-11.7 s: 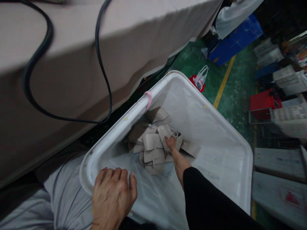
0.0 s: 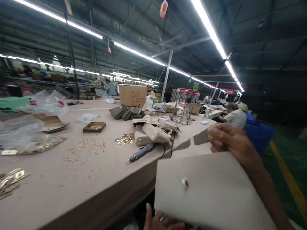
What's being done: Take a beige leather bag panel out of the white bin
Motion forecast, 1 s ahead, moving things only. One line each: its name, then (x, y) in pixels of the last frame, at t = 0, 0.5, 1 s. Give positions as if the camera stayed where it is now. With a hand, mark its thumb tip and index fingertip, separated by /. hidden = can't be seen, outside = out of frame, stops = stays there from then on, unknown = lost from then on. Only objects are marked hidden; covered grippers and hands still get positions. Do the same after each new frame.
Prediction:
beige leather bag panel: (209, 188) outside hidden
right hand: (208, 131)/(208, 136) (158, 183)/(157, 178) (142, 202)/(129, 200)

